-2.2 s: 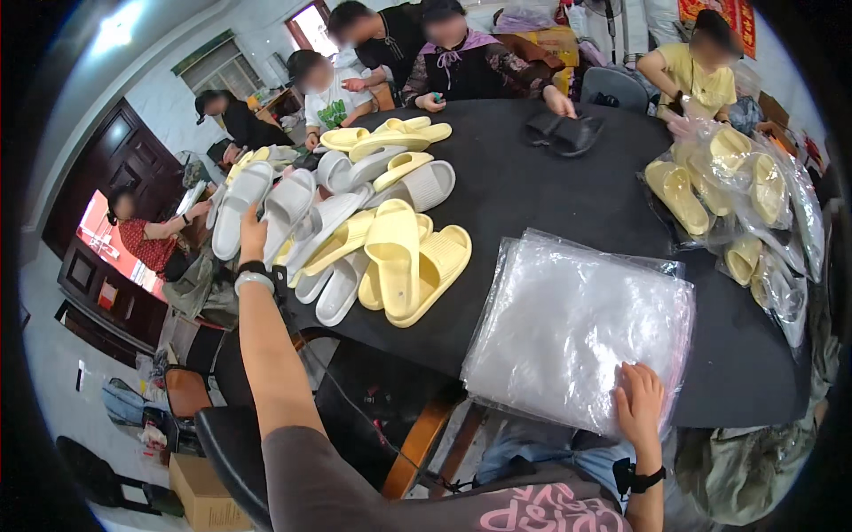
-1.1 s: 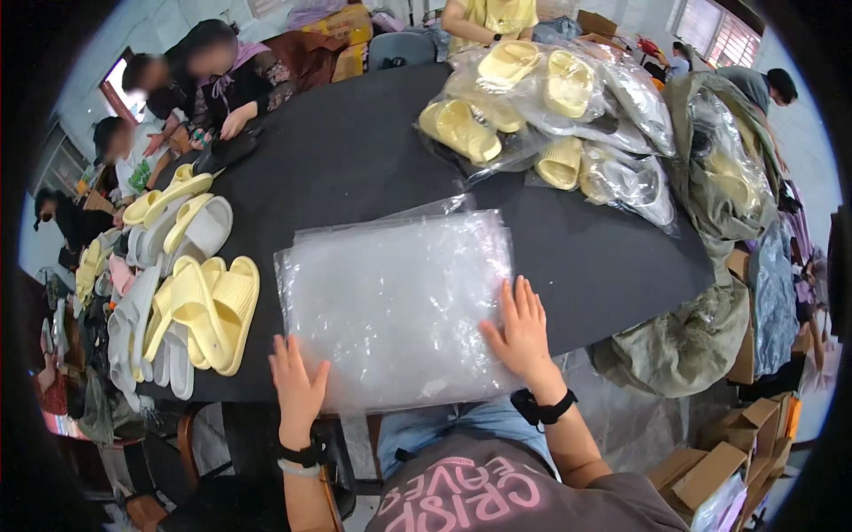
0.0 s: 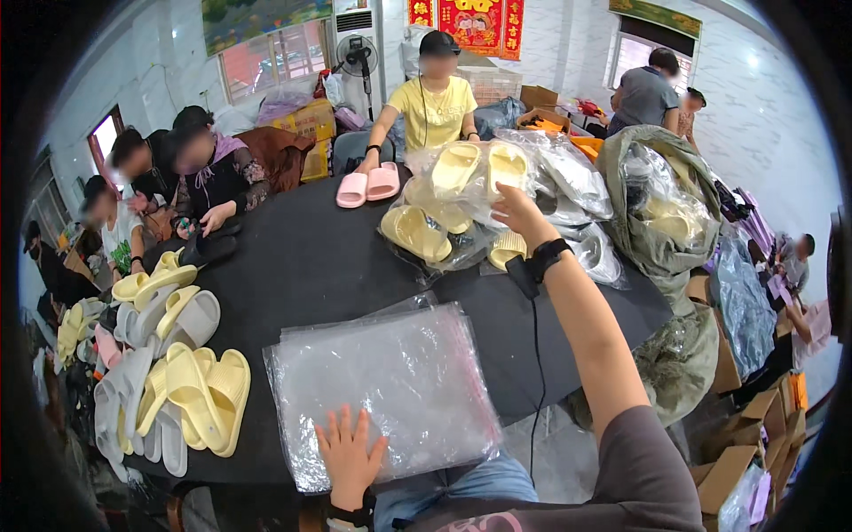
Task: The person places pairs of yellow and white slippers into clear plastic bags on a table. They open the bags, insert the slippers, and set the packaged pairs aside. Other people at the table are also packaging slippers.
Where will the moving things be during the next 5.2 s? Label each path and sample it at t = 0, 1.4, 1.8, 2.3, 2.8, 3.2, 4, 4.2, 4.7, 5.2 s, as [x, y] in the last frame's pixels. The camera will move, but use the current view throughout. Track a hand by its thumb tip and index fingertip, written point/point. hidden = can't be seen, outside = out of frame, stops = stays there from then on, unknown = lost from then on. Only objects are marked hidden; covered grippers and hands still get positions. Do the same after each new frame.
pair of yellow slippers: [479, 169] [371, 403] [368, 401] [367, 404] [371, 403] [366, 405] [522, 337] [374, 411] [393, 398] [376, 399]
clear plastic bag: [479, 173] [385, 402] stops
left hand: [383, 440]/[362, 415] [380, 447]/[366, 424] [363, 454]/[348, 429] [310, 450]/[295, 428] [330, 433]/[314, 411] [331, 432]/[315, 411] [358, 442]/[319, 414] [345, 444]/[317, 419] [341, 443]/[323, 414] [385, 417]/[373, 400]
right hand: [496, 181]/[494, 188] [481, 384]/[483, 357] [477, 395]/[471, 371] [468, 399]/[471, 341] [479, 392]/[474, 388] [384, 420]/[371, 415] [551, 376]/[546, 362] [411, 453]/[390, 428] [444, 431]/[441, 400] [454, 429]/[445, 400]

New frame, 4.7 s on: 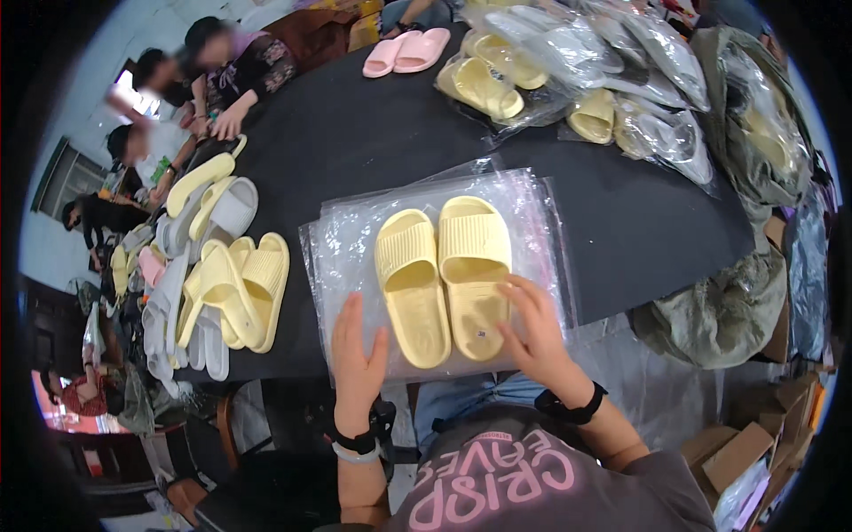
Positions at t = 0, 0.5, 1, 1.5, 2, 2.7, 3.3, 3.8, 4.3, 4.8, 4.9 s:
pair of yellow slippers: [446, 279] [428, 279] [175, 290] [152, 286] stops
pair of yellow slippers: [494, 77] [494, 77] [494, 77] [494, 77] [494, 77] [494, 77] [464, 95] [356, 227] [429, 267] [464, 275] [464, 275]
clear plastic bag: [494, 81] [494, 81] [494, 81] [494, 81] [494, 81] [494, 81] [478, 70] [392, 195] [447, 270] [488, 275] [488, 275]
left hand: [383, 332]/[363, 297] [436, 300]/[424, 279] [163, 294]/[162, 293] [298, 295]/[271, 267] [343, 311]/[317, 289] [399, 340]/[385, 307] [402, 336]/[387, 307] [402, 334]/[387, 303] [388, 335]/[377, 319] [369, 332]/[359, 314] [375, 329]/[364, 310]
right hand: [502, 326]/[503, 286] [513, 323]/[509, 285] [512, 325]/[510, 288] [501, 341]/[496, 299] [522, 295]/[538, 250] [512, 184]/[500, 134] outside [621, 135]/[431, 107] [604, 339]/[566, 323] [589, 305]/[571, 300] [574, 321]/[553, 304]

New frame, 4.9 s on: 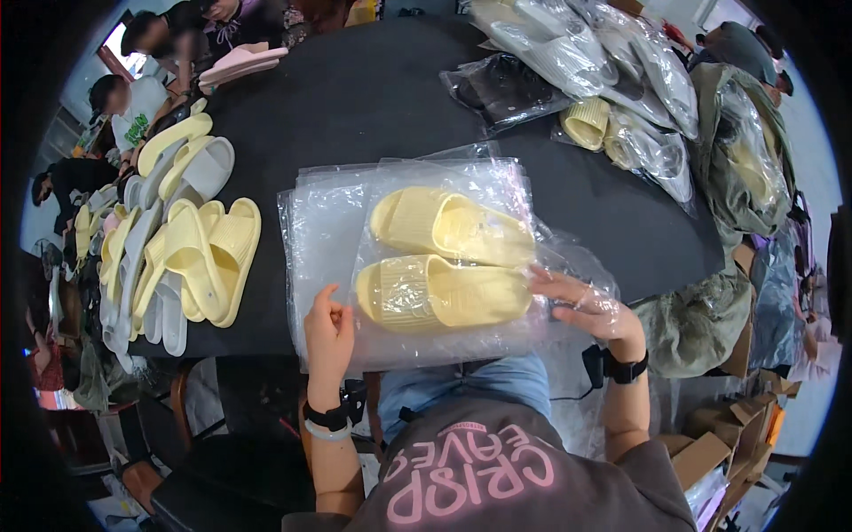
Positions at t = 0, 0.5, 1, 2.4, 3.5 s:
pair of yellow slippers: [449, 259] [397, 266] [400, 272] [418, 272] [240, 298]
clear plastic bag: [469, 263] [429, 269] [430, 272] [417, 263] [417, 263]
left hand: [347, 310]/[337, 289] [296, 324]/[285, 303] [332, 311]/[324, 277] [333, 314]/[316, 286] [238, 330]/[240, 319]
right hand: [556, 315]/[536, 297] [526, 257]/[526, 199] [406, 308]/[385, 283] [411, 313]/[402, 281] [488, 306]/[482, 279]

